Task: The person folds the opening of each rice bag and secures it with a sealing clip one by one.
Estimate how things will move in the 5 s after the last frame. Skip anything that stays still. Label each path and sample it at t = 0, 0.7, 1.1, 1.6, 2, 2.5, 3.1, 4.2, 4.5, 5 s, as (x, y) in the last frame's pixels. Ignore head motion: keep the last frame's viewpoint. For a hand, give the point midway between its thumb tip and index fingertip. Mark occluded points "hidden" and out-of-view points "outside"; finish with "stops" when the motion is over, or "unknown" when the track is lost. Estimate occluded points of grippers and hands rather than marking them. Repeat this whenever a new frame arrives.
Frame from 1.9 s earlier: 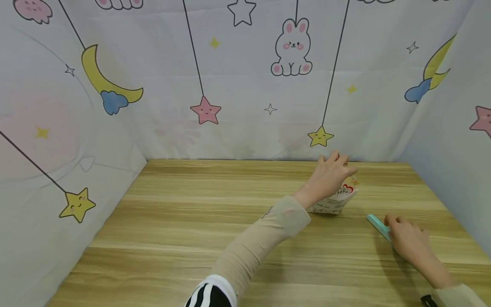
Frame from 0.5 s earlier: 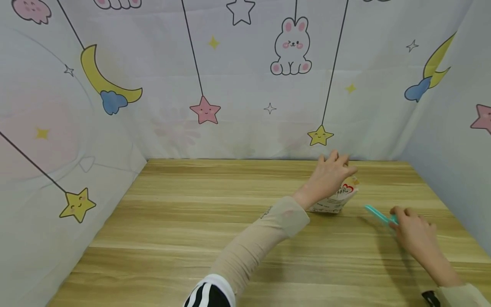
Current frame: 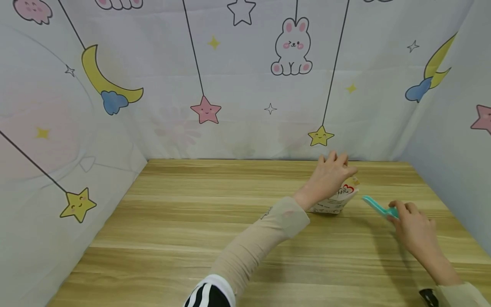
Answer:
teal sealing clip: (382, 209) (384, 202) (383, 197) (379, 192) (377, 188) (374, 184) (369, 181) (366, 179) stops
right hand: (383, 211) (384, 201) (383, 197) (380, 193) (380, 190) (377, 185) (372, 182) (370, 180) stops

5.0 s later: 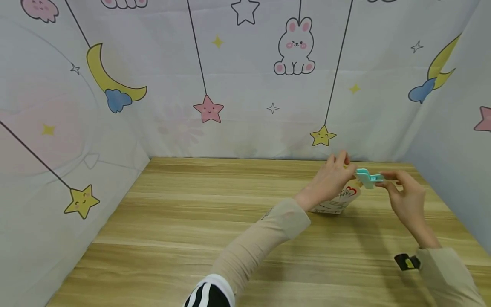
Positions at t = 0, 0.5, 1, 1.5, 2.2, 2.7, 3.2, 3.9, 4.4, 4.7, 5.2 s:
left hand: (347, 174) (347, 173) (347, 170) (348, 168) (348, 167) (350, 168) (353, 168) (354, 167) stops
right hand: (372, 178) (368, 177) (369, 175) (369, 173) (367, 174) (366, 171) (366, 171) (364, 174) (360, 177) stops

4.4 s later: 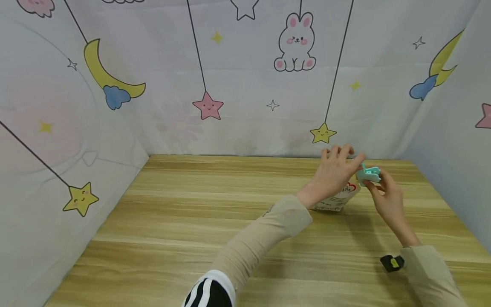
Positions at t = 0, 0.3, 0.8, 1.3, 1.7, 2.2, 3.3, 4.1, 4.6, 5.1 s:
left hand: (355, 164) (354, 162) (352, 162) (353, 162) (353, 161) (352, 161) (352, 162) (352, 160) (352, 160) (340, 161)

